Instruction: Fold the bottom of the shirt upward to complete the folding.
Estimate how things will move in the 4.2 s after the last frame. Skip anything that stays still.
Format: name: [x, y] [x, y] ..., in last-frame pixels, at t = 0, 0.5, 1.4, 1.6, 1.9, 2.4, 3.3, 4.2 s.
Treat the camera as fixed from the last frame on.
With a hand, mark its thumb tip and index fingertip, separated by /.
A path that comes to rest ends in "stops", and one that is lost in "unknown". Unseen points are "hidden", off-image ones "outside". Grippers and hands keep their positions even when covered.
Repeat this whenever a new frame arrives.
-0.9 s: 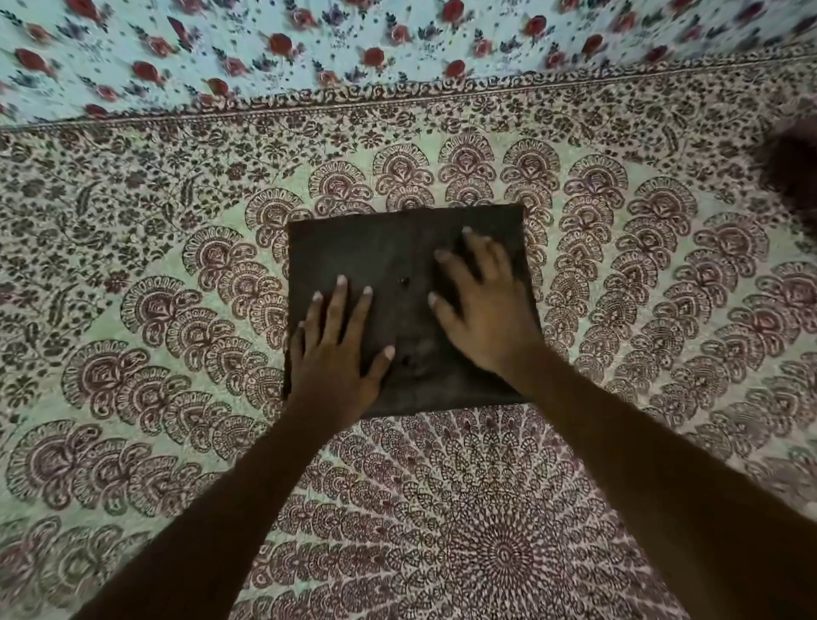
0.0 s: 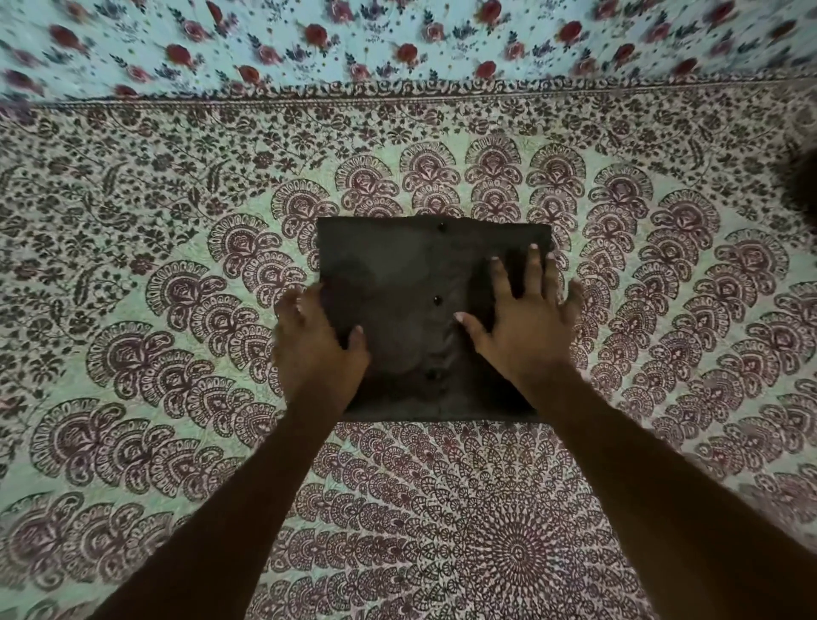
dark brown folded shirt: [434, 320] [448, 323] outside outside outside outside outside outside
left hand: [367, 331]/[317, 288] [390, 360]/[389, 336] [14, 618]/[121, 552] outside outside outside outside outside
right hand: [465, 311]/[497, 262] [319, 257]/[378, 276] outside outside outside outside outside outside

